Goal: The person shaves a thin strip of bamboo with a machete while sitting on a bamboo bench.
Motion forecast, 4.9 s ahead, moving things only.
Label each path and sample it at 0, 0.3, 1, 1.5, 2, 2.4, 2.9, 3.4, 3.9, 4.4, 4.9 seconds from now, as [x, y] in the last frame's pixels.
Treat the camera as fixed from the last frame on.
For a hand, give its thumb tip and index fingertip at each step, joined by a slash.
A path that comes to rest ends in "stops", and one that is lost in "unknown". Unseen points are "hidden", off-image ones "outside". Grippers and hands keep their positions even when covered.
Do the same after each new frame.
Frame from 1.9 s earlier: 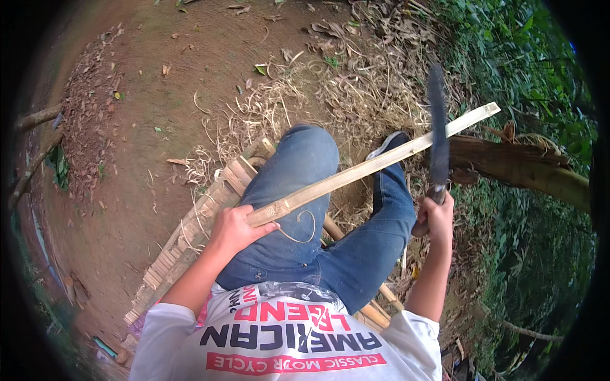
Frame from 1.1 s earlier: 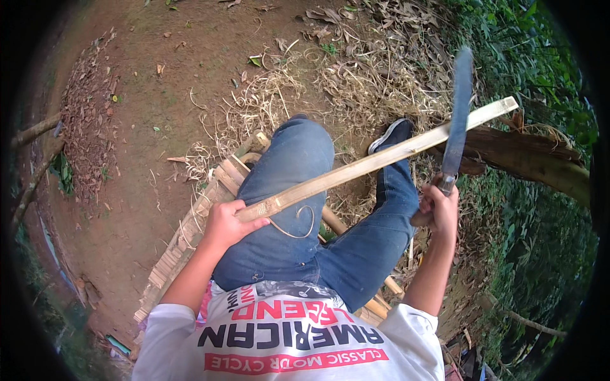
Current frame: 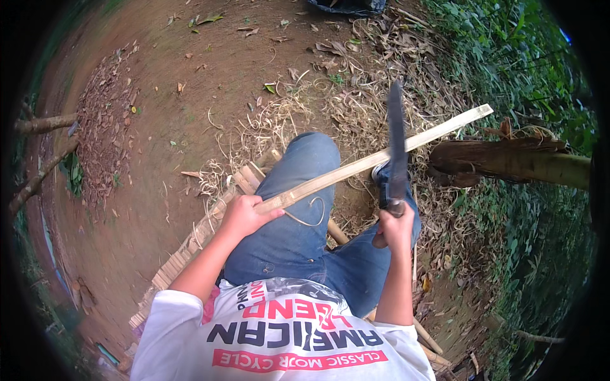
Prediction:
thin bamboo strip: [372, 160] [369, 157] [375, 155] [360, 154] [358, 154] [354, 151] [349, 150] [365, 140] [356, 147] [355, 157] [347, 162]
machete: [397, 160] [395, 158] [368, 164] [349, 166] [384, 159] [370, 164] [364, 163] [317, 182] [340, 171] [336, 166] [363, 165]
left hand: [282, 214]/[259, 212] [280, 214]/[257, 216] [280, 211]/[257, 211] [276, 213]/[258, 213] [278, 209]/[258, 209] [275, 208]/[259, 207] [273, 204]/[260, 204] [265, 209]/[249, 207] [266, 218]/[250, 214] [268, 218]/[248, 216] [273, 220]/[252, 218]
right hand: [380, 210]/[385, 206] [384, 206]/[394, 207] [357, 222]/[360, 213] [357, 224]/[358, 213] [378, 210]/[383, 207] [363, 211]/[366, 207] [345, 210]/[348, 203] [329, 235]/[331, 225] [335, 217]/[337, 211] [343, 218]/[345, 209] [353, 219]/[355, 213]

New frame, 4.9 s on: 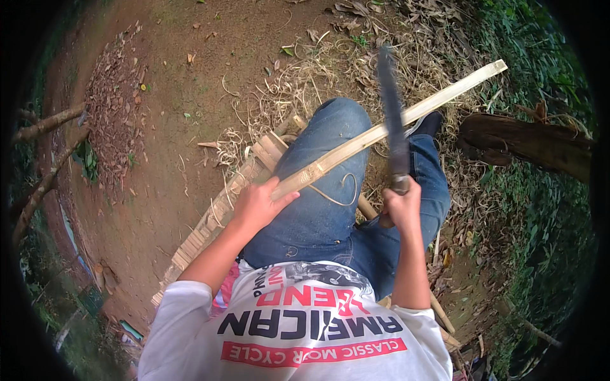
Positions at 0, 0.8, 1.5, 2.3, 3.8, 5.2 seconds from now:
thin bamboo strip: [379, 131] [393, 124] [382, 130] [393, 123] [384, 125] [381, 117]
machete: [396, 135] [384, 143] [353, 161] [382, 148] [363, 156] [318, 164]
left hand: [298, 196]/[274, 193] [297, 194]/[274, 192] [298, 193]/[274, 190] [299, 191]/[279, 189] [299, 193]/[277, 189] [270, 194]/[257, 198]
right hand: [384, 194]/[387, 188] [381, 202]/[383, 191] [369, 214]/[370, 204] [375, 212]/[377, 203] [370, 216]/[369, 206] [329, 205]/[346, 199]

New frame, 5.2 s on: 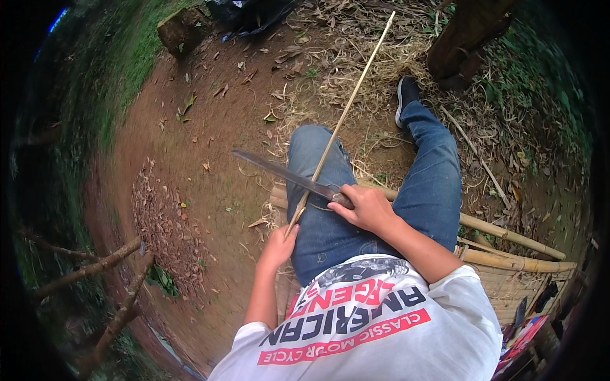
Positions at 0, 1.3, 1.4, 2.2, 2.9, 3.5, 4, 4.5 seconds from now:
machete: [305, 183] [309, 160] [312, 157] [331, 143] [317, 144] [419, 70] [310, 141] [349, 121]
right hand: [332, 207]/[346, 195] [331, 170]/[361, 163] [333, 169]/[363, 162] [353, 162]/[383, 158] [339, 154]/[372, 148] [434, 101]/[452, 123] [334, 150]/[366, 146] [377, 132]/[403, 128]

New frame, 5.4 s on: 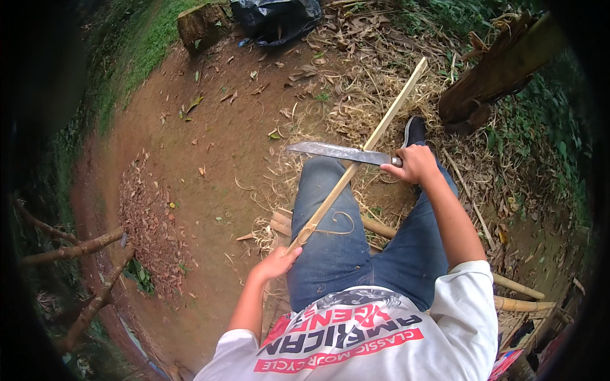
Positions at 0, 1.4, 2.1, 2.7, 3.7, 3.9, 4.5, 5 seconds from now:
thin bamboo strip: [369, 146] [357, 144] [364, 161] [362, 157] [375, 153] [371, 155] [389, 137] [384, 142]
machete: [356, 155] [340, 151] [375, 156] [366, 142] [337, 159] [406, 123] [377, 135] [391, 152]
left hand: [299, 250]/[291, 266] [294, 250]/[285, 265] [302, 250]/[293, 263] [304, 245]/[298, 257] [301, 244]/[288, 258] [298, 247]/[287, 261] [296, 243]/[286, 256] [286, 245]/[271, 260]
right hand: [381, 169]/[405, 165] [366, 170]/[391, 169] [401, 174]/[423, 173] [385, 169]/[405, 169] [369, 179]/[390, 174] [413, 155]/[433, 157] [405, 163]/[422, 162] [420, 172]/[439, 166]

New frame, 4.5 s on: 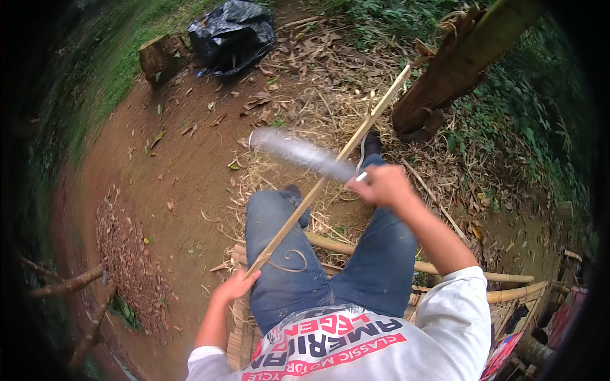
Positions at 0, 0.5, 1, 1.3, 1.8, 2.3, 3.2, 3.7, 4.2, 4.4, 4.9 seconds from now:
thin bamboo strip: [338, 160] [336, 165] [323, 160] [341, 178] [332, 171] [323, 160] [313, 189] [317, 216] [324, 235] [328, 227] [334, 221]
machete: [322, 162] [338, 177] [335, 179] [440, 124] [370, 162] [380, 181] [394, 189] [409, 190] [351, 191] [358, 194] [395, 166]
left hand: [258, 272]/[251, 285] [250, 274]/[239, 289] [246, 275]/[236, 289] [247, 273]/[233, 286] [244, 271]/[231, 283] [247, 270]/[235, 285] [250, 269]/[237, 275] [257, 297]/[243, 295] [233, 300]/[231, 295] [237, 298]/[234, 294] [241, 296]/[239, 290]
right hand: [352, 186]/[372, 182] [369, 193]/[390, 183] [377, 183]/[397, 175] [452, 157]/[467, 166] [411, 177]/[426, 169] [397, 211]/[414, 217] [397, 220]/[402, 234] [406, 236]/[414, 248] [370, 249]/[375, 243] [373, 236]/[376, 233] [385, 213]/[392, 211]

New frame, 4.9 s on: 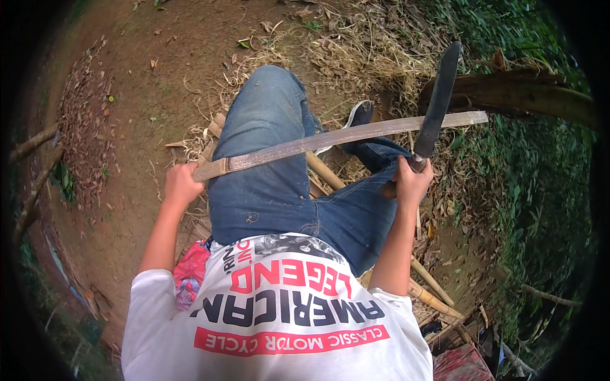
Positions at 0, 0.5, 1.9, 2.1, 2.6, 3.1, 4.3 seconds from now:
thin bamboo strip: [338, 136] [341, 140] [342, 97] [343, 89] [343, 100] [344, 97] [347, 94]
machete: [434, 119] [446, 128] [409, 87] [420, 87] [420, 86] [412, 95] [325, 103]
left hand: [197, 180]/[198, 171] [196, 178]/[197, 169] [207, 174]/[208, 173] [210, 166]/[213, 163] [212, 156]/[215, 147] [212, 153]/[214, 148] [221, 146]/[224, 139]
right hand: [401, 155]/[408, 157] [423, 167]/[429, 168] [408, 139]/[413, 132] [401, 135]/[406, 129] [404, 130]/[409, 130] [398, 140]/[404, 137] [345, 152]/[348, 145]

